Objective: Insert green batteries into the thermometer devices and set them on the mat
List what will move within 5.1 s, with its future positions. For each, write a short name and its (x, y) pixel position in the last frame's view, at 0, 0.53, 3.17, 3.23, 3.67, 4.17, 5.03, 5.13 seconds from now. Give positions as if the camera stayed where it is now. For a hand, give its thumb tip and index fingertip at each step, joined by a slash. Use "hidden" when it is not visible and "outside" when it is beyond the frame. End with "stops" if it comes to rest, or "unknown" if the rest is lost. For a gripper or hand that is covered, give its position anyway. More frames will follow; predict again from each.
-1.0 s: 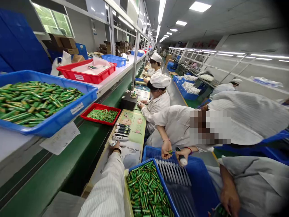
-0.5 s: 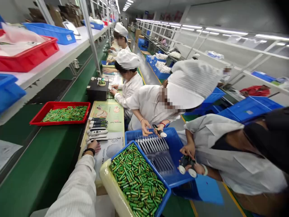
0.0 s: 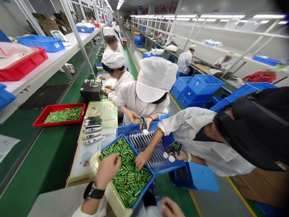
bunch of three dark grey and white thermometers: hidden hidden hidden (150, 144) (145, 187) outside outside outside
left hand: (116, 158)/(115, 163) (149, 216)/outside unknown

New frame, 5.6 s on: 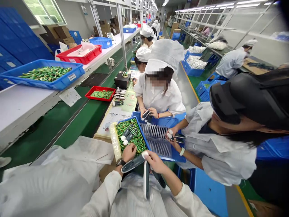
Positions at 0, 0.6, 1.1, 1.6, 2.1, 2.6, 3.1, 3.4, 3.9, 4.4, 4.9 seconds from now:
bunch of three dark grey and white thermometers: (144, 169) (150, 157) (140, 160) (138, 160) (149, 166) (151, 165) (148, 167) (147, 170) (145, 169) (145, 168) (150, 161)
green battery: hidden (125, 145) (126, 153) (127, 152) hidden hidden hidden hidden hidden hidden hidden
green battery: hidden hidden hidden hidden hidden (130, 151) (135, 158) (137, 158) (132, 162) (132, 161) hidden
left hand: (137, 147)/(136, 149) (128, 147)/(129, 146) (124, 157)/(128, 154) (127, 154)/(128, 154) (132, 156)/(133, 157) (132, 151)/(131, 151) (136, 159)/(137, 158) (138, 162)/(143, 154) (136, 161)/(139, 155) (136, 159)/(140, 154) (135, 155)/(137, 153)
right hand: (144, 155)/(144, 158) (153, 144)/(151, 143) (144, 147)/(143, 146) (144, 147)/(143, 146) (154, 153)/(153, 153) (157, 153)/(155, 152) (151, 155)/(150, 153) (150, 156)/(148, 156) (148, 156)/(146, 155) (148, 155)/(147, 154) (156, 152)/(155, 149)

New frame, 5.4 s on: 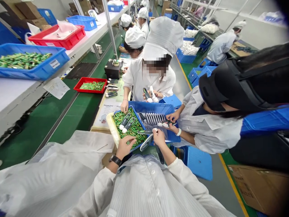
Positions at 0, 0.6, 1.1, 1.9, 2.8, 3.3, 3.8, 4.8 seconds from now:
bunch of three dark grey and white thermometers: (150, 140) (142, 140) (140, 141) (141, 140) (144, 146) (147, 145) (144, 142) (143, 141)
green battery: (131, 141) (132, 145) (127, 152) (135, 145) hidden hidden hidden hidden
left hand: (136, 140)/(136, 139) (135, 150)/(136, 147) (130, 150)/(132, 145) (136, 151)/(138, 147) (131, 145)/(131, 143) (133, 144)/(133, 143) (140, 150)/(143, 149) (137, 148)/(140, 147)
right hand: (153, 129)/(153, 132) (146, 129)/(145, 132) (144, 129)/(144, 132) (145, 129)/(145, 132) (147, 136)/(147, 136) (151, 134)/(151, 136) (147, 132)/(147, 134) (145, 132)/(145, 134)

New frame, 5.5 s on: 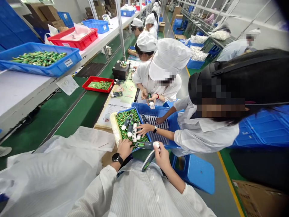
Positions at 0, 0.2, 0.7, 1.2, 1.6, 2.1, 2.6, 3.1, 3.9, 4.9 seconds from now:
bunch of three dark grey and white thermometers: (150, 154) (150, 154) (147, 145) (137, 137) (134, 137) (131, 139) (128, 138) (137, 136) (135, 137) (121, 144)
green battery: hidden hidden (124, 140) (132, 158) (133, 154) (131, 156) hidden hidden hidden hidden
left hand: (134, 146)/(132, 145) (133, 147)/(133, 146) (126, 142)/(126, 139) (135, 157)/(137, 154) (136, 158)/(136, 158) (131, 167)/(135, 160) (130, 160)/(128, 155) (130, 146)/(131, 148) (141, 156)/(141, 155) (125, 166)/(125, 156)
right hand: (155, 146)/(154, 144) (155, 146)/(155, 144) (153, 133)/(152, 136) (145, 126)/(143, 129) (142, 126)/(140, 129) (139, 128)/(137, 131) (137, 127)/(136, 129) (145, 126)/(145, 127) (143, 127)/(142, 130) (124, 131)/(123, 132)

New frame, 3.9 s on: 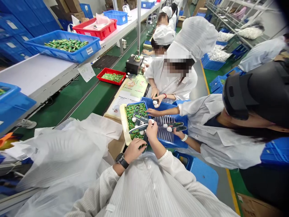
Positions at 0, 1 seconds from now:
bunch of three dark grey and white thermometers: (142, 128) (129, 132)
left hand: (146, 147)/(147, 146) (130, 153)/(131, 145)
right hand: (151, 120)/(150, 123) (133, 121)/(131, 123)

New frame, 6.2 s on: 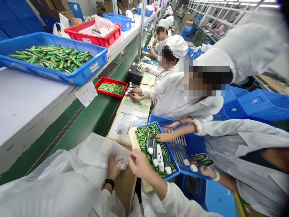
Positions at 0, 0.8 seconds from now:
right hand: (132, 156)/(130, 157) (170, 170)/(164, 154)

